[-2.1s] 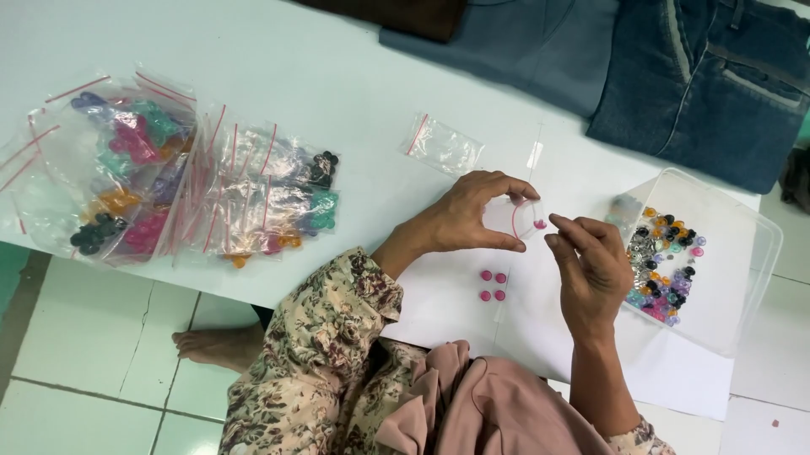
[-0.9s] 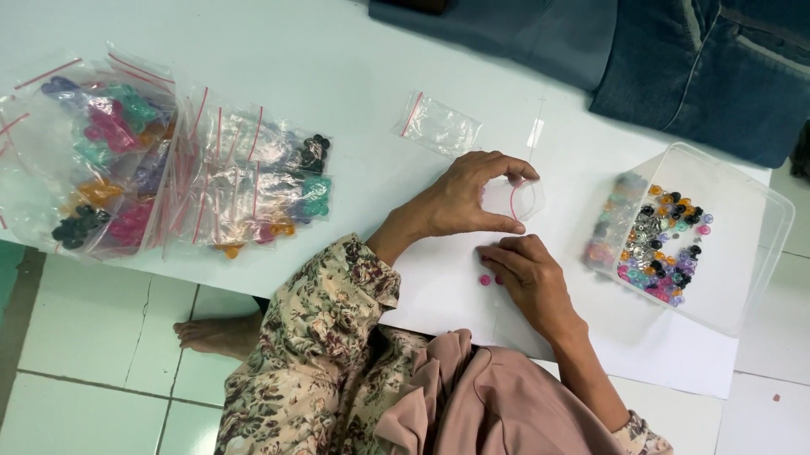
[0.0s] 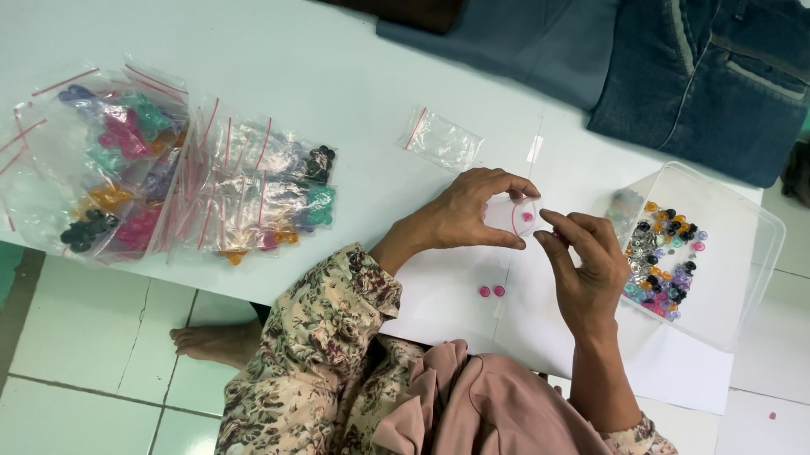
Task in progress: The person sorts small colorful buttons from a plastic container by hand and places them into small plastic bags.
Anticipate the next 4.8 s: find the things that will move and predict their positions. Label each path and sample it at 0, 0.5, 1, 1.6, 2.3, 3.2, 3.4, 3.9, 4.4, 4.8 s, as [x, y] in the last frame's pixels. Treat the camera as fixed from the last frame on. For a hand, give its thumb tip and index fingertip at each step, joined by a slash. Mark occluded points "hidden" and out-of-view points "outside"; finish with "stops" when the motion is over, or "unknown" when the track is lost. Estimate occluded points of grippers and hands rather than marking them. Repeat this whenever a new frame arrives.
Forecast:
small zip bag for pink buttons: [514, 215] [514, 213] [513, 213] [514, 218] [516, 214] [533, 202] [551, 194] [555, 194] [553, 202] [554, 203]
pink button: [485, 292] [485, 292] [484, 294] [551, 244] hidden hidden hidden hidden hidden hidden
pink button: [499, 291] [499, 291] [524, 272] [557, 247] hidden hidden hidden hidden hidden hidden
left hand: [524, 252]/[535, 195] [524, 251]/[534, 194] [522, 249]/[532, 192] [522, 255]/[533, 198] [532, 241]/[542, 195] [515, 180]/[537, 170] [533, 226]/[530, 199] [530, 224]/[527, 208] [524, 228]/[522, 216] [526, 219]/[525, 208]
right hand: [543, 231]/[549, 211] [549, 240]/[551, 221] [487, 297]/[484, 283] [551, 249]/[555, 232] [557, 219]/[565, 197] [525, 213]/[526, 213] [550, 206]/[552, 212] [548, 206]/[546, 212] [537, 209]/[540, 210] [538, 210]/[540, 216]

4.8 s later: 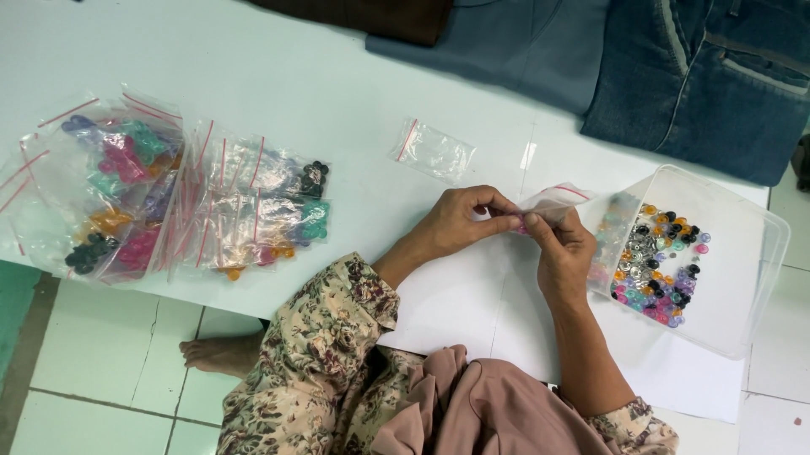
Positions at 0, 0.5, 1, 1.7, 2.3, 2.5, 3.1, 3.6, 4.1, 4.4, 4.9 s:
small zip bag for pink buttons: [544, 207] [532, 208] [529, 203] [531, 204] [533, 212] [524, 215] [518, 211] [524, 214] [525, 214] [520, 207] [516, 215]
left hand: [516, 224]/[515, 213] [517, 218]/[512, 216] [513, 207]/[506, 218] [515, 219]/[510, 219] [518, 229]/[511, 227] [526, 228]/[516, 226] [513, 208]/[503, 210] [521, 217]/[507, 224] [521, 221]/[508, 225] [519, 210]/[505, 221] [519, 208]/[503, 219]
right hand: [529, 215]/[531, 220] [532, 213]/[533, 223] [528, 215]/[529, 230] [526, 215]/[530, 231] [542, 209]/[541, 219] [535, 211]/[536, 220] [498, 222]/[503, 230] [544, 211]/[541, 214] [543, 211]/[540, 218] [511, 223]/[516, 229] [498, 235]/[503, 241]

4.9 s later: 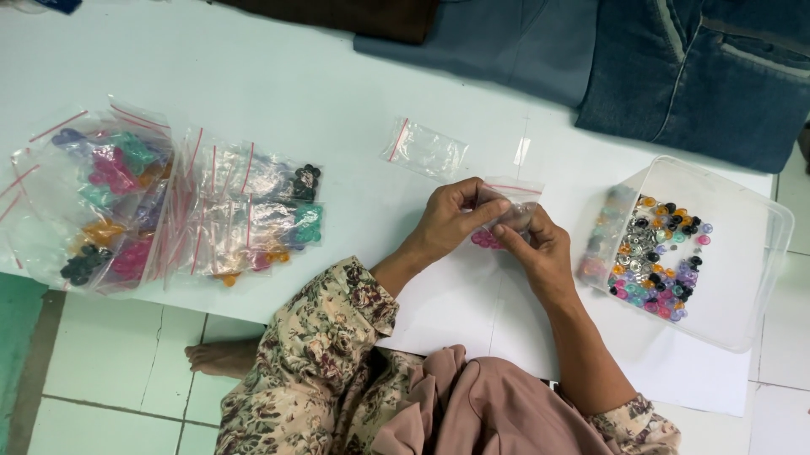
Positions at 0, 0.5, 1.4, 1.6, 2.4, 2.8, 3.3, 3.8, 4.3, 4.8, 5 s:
left hand: [508, 203]/[493, 215] [517, 211]/[503, 223] [503, 196]/[500, 201] [508, 202]/[505, 206] [510, 206]/[499, 211] [506, 196]/[497, 204] [511, 204]/[496, 217] [514, 210]/[509, 207] [515, 214]/[515, 206] [506, 211]/[511, 205] [499, 201]/[502, 197]
right hand: [489, 230]/[495, 236] [520, 212]/[521, 216] [493, 223]/[499, 227] [494, 223]/[499, 223] [479, 225]/[485, 233] [514, 213]/[507, 233] [537, 203]/[524, 218] [523, 208]/[524, 213] [529, 213]/[530, 210] [478, 238]/[482, 235] [478, 238]/[483, 233]

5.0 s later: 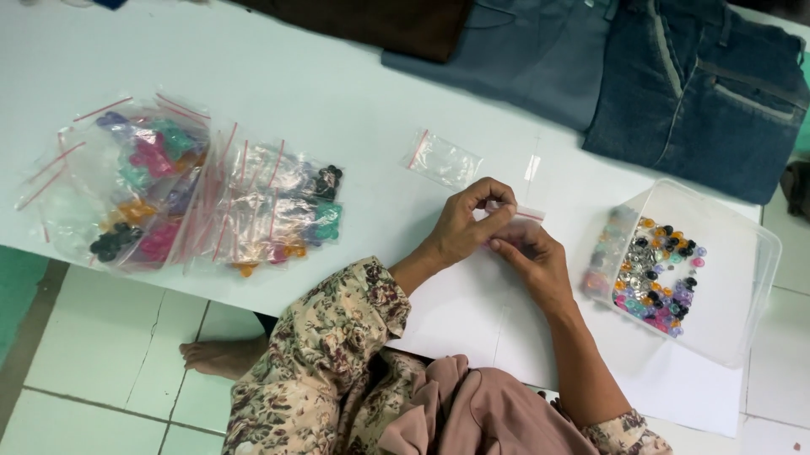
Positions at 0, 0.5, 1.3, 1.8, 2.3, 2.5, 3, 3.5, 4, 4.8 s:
small zip bag for pink buttons: [516, 222] [461, 208] [318, 183] [309, 178] [343, 194] stops
left hand: [510, 210]/[513, 207] [438, 209]/[436, 206] [258, 274]/[192, 268] [253, 255]/[205, 232] [283, 276]/[252, 258] [372, 269]/[369, 249] [639, 294]/[670, 290] [616, 258]/[638, 240] [650, 271]/[646, 277] [669, 279]/[666, 284]
right hand: [488, 245]/[493, 240] [450, 215]/[456, 199] [299, 247]/[304, 182] [275, 241]/[281, 177] [352, 274]/[367, 217] [426, 319]/[423, 279] [717, 336]/[716, 308] [680, 287]/[666, 267] [703, 309]/[696, 303] [707, 311]/[698, 302]

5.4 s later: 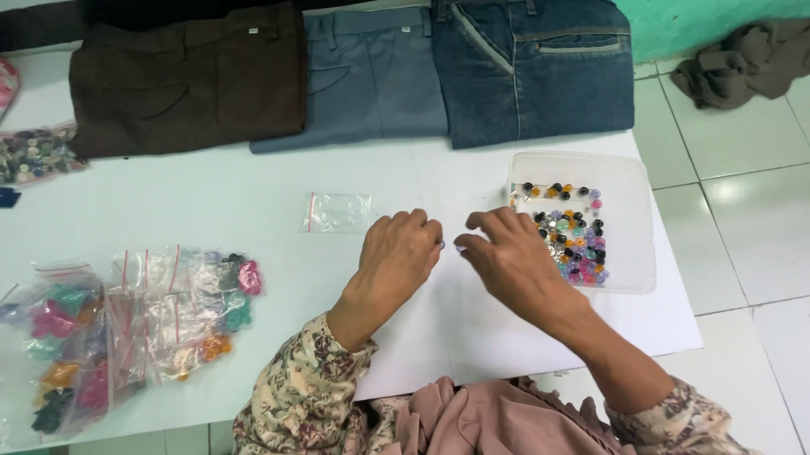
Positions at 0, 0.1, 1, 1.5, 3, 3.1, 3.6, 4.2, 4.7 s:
purple button: [442, 245] [423, 252] [411, 266] stops
purple button: [458, 248] [436, 255] hidden hidden [423, 263] stops
left hand: [433, 245]/[433, 241] [416, 254]/[415, 250] [520, 220]/[524, 218] [520, 210]/[524, 210] [393, 299]/[393, 287] [400, 289]/[400, 274] [543, 213]/[548, 214] [539, 212]/[542, 216] [545, 203]/[547, 210]
right hand: [467, 250]/[462, 243] [444, 257]/[442, 252] [554, 233]/[551, 224] [531, 242]/[538, 233] [438, 298]/[434, 285] [441, 301]/[435, 284] [619, 211]/[620, 201] [597, 208]/[597, 212] [590, 210]/[590, 215]

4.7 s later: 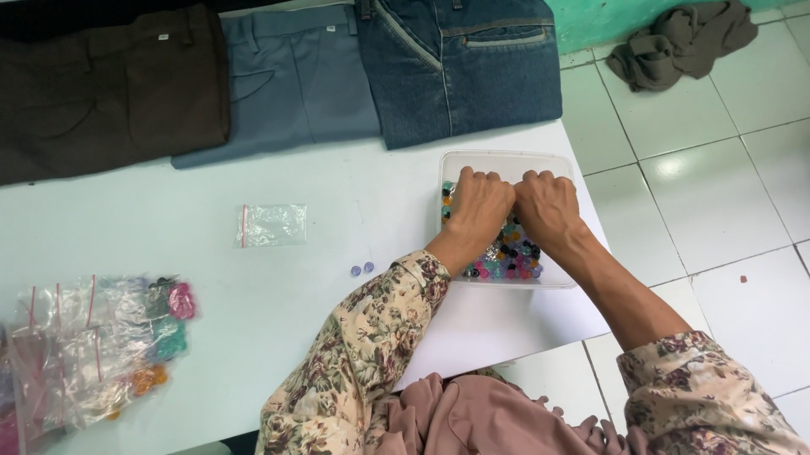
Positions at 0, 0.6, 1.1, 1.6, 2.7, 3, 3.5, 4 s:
purple button: hidden [431, 307] [377, 327] hidden hidden [378, 325] stops
purple button: hidden hidden hidden hidden hidden [511, 221] [399, 349] [379, 355]
left hand: [487, 198]/[490, 205] [368, 321]/[363, 321] [366, 338]/[357, 326] [393, 316]/[396, 298] [485, 230]/[489, 239] [480, 244]/[492, 249] [352, 367]/[350, 359] [363, 367]/[360, 349]
right hand: [533, 200]/[533, 206] [434, 313]/[430, 301] [385, 328]/[378, 320] [445, 317]/[433, 303] [528, 231]/[521, 222] [517, 227]/[516, 215] [405, 352]/[400, 342] [389, 357]/[382, 342]

